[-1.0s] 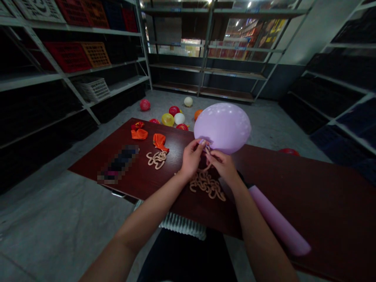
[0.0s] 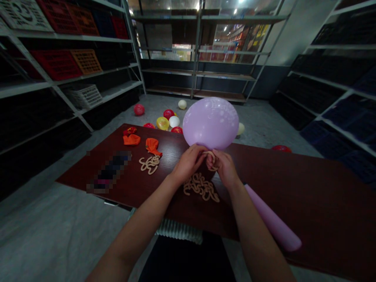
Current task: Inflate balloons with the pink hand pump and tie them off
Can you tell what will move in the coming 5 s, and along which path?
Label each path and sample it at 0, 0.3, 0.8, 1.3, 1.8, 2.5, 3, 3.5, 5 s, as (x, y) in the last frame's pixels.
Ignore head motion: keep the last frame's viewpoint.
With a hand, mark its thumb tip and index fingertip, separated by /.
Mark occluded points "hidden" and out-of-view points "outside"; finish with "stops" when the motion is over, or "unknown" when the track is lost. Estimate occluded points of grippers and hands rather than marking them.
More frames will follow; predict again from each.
short beige cord: (210, 157) (206, 156) (202, 152) (202, 156) (194, 155) (205, 148) (209, 149) (209, 148) (200, 150)
left hand: (206, 156)/(209, 152) (200, 148)/(201, 151) (198, 144)/(197, 148) (206, 151)/(202, 151) (199, 145)/(193, 152) (203, 150)/(208, 144) (206, 150)/(209, 148) (205, 151)/(207, 151) (193, 142)/(196, 146)
right hand: (212, 149)/(211, 162) (208, 151)/(204, 156) (205, 153)/(202, 154) (202, 156)/(199, 155) (199, 155)/(198, 157) (204, 151)/(202, 152) (207, 149)/(205, 151) (210, 150)/(208, 151) (201, 153)/(199, 154)

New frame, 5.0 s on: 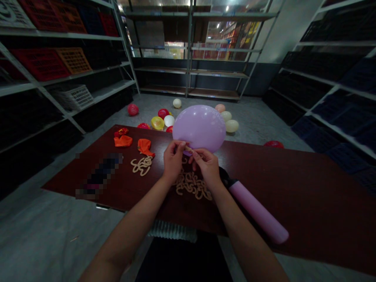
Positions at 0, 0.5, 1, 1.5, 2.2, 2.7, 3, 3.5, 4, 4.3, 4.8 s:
purple printed balloon: (199, 128) (201, 127) (199, 128) (201, 128) (193, 128) (196, 124) (188, 120) (200, 131) stops
pink hand pump: (253, 206) (253, 206) (253, 206) (253, 206) (253, 206) (253, 206) (253, 206) (253, 206) (239, 194) (233, 197) (210, 177)
short beige cord: (190, 150) (190, 147) (189, 150) (185, 147) (182, 147) (181, 145) (197, 135) (212, 91) hidden hidden hidden
left hand: (184, 142)/(187, 146) (195, 148)/(193, 143) (176, 139)/(184, 149) (177, 138)/(184, 144) (168, 134)/(175, 142) (169, 136)/(178, 144) (199, 147)/(205, 147) (214, 133)/(221, 121) (155, 159)/(156, 151) (144, 160)/(142, 154) (153, 154)/(154, 151)
right hand: (192, 152)/(190, 154) (197, 149)/(195, 150) (192, 153)/(190, 156) (195, 152)/(193, 156) (194, 153)/(192, 158) (196, 152)/(193, 156) (206, 148)/(204, 141) (220, 149)/(214, 147) (227, 192)/(233, 176) (221, 186)/(221, 171) (203, 159)/(197, 161)

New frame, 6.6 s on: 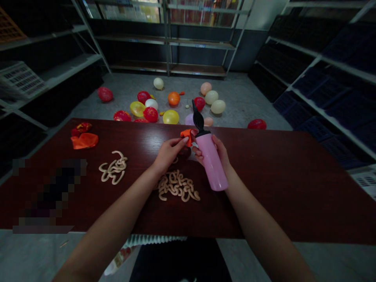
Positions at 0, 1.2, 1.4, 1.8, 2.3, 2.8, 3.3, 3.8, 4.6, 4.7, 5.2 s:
pink hand pump: (210, 157) (198, 174) (199, 173) (200, 171) (199, 177) (186, 169) (189, 156) (187, 156) (185, 147) (190, 146) (194, 148)
orange balloon: (186, 136) (145, 136) (146, 136) (159, 132) (154, 136) (123, 137) (54, 132) (105, 129) (79, 135) (62, 137) (75, 135)
left hand: (189, 138)/(189, 145) (157, 123)/(162, 125) (160, 124)/(165, 127) (168, 127)/(175, 131) (163, 124)/(172, 127) (135, 118)/(141, 112) (70, 117)/(89, 115) (118, 119)/(130, 141) (103, 123)/(113, 137) (91, 123)/(101, 137) (106, 124)/(118, 145)
right hand: (211, 134)/(194, 134) (186, 153)/(174, 159) (187, 152)/(174, 165) (189, 150)/(176, 164) (185, 155)/(174, 171) (183, 176)/(175, 160) (192, 167)/(187, 151) (190, 161)/(192, 155) (192, 152)/(192, 144) (194, 150)/(195, 141) (197, 151)/(200, 145)

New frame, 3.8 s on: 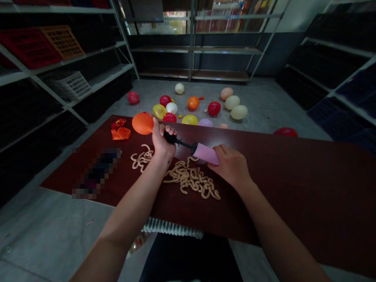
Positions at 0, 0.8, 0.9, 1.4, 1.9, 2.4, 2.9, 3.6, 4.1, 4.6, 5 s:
pink hand pump: (208, 155) (207, 147) (212, 146) (215, 149) (202, 154) (213, 146) (215, 148) (204, 149) (224, 143) (206, 154) (201, 150)
orange balloon: (143, 123) (124, 127) (113, 126) (124, 125) (147, 126) (110, 125) (111, 119) (135, 125) (97, 127) (126, 118) (134, 122)
left hand: (153, 115)/(161, 135) (140, 118)/(147, 130) (132, 118)/(139, 129) (145, 118)/(153, 137) (165, 120)/(169, 141) (137, 116)/(145, 132) (137, 115)/(146, 134) (157, 116)/(164, 136) (124, 115)/(137, 133) (152, 115)/(163, 137) (160, 117)/(166, 137)
right hand: (210, 161)/(214, 154) (213, 152)/(214, 144) (216, 151)/(217, 142) (218, 152)/(222, 146) (208, 158)/(211, 152) (216, 149)/(219, 143) (216, 151)/(220, 144) (210, 151)/(214, 147) (225, 146)/(230, 138) (209, 158)/(213, 153) (209, 154)/(211, 150)

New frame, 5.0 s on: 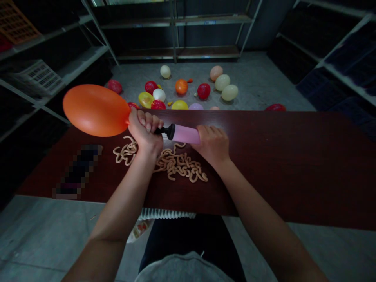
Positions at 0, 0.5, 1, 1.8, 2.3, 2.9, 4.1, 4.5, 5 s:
pink hand pump: (187, 135) (207, 125) (194, 139) (210, 129) (195, 137) (193, 134) (194, 137) (205, 130) (210, 130)
orange balloon: (97, 110) (36, 125) (79, 115) (39, 125) (60, 118) (74, 122) (93, 118) (58, 127) (51, 127)
left hand: (131, 103)/(142, 125) (86, 100)/(103, 125) (125, 103)/(140, 131) (94, 105)/(108, 128) (111, 103)/(129, 131) (119, 108)/(127, 129) (135, 106)/(148, 131) (111, 108)/(122, 129) (100, 108)/(115, 131)
right hand: (195, 138)/(197, 134) (211, 126)/(213, 119) (197, 142)/(202, 138) (211, 130)/(215, 122) (197, 140)/(200, 134) (200, 137)/(200, 125) (199, 138)/(202, 134) (211, 131)/(213, 122) (211, 130)/(216, 125)

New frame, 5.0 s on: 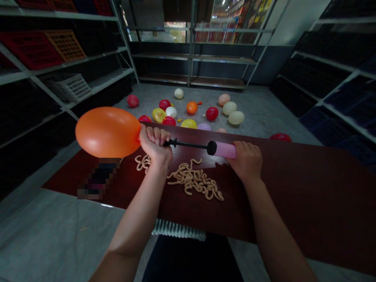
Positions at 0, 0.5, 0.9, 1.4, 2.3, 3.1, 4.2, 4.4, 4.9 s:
pink hand pump: (226, 150) (208, 157) (214, 152) (226, 152) (205, 154) (219, 153) (221, 151) (221, 152) (206, 159)
orange balloon: (109, 132) (139, 130) (112, 126) (108, 127) (129, 126) (105, 123) (76, 130) (89, 131) (133, 127)
left hand: (144, 122)/(151, 141) (170, 127)/(176, 147) (155, 121)/(162, 142) (143, 120)/(150, 140) (159, 123)/(166, 141) (138, 117)/(155, 141) (127, 120)/(145, 140) (127, 121)/(145, 141) (166, 125)/(175, 147)
right hand: (227, 151)/(231, 147) (213, 162)/(216, 156) (220, 155)/(221, 148) (226, 154)/(230, 148) (209, 158)/(213, 153) (220, 154)/(225, 150) (221, 154)/(225, 147) (220, 154)/(225, 149) (211, 163)/(216, 157)

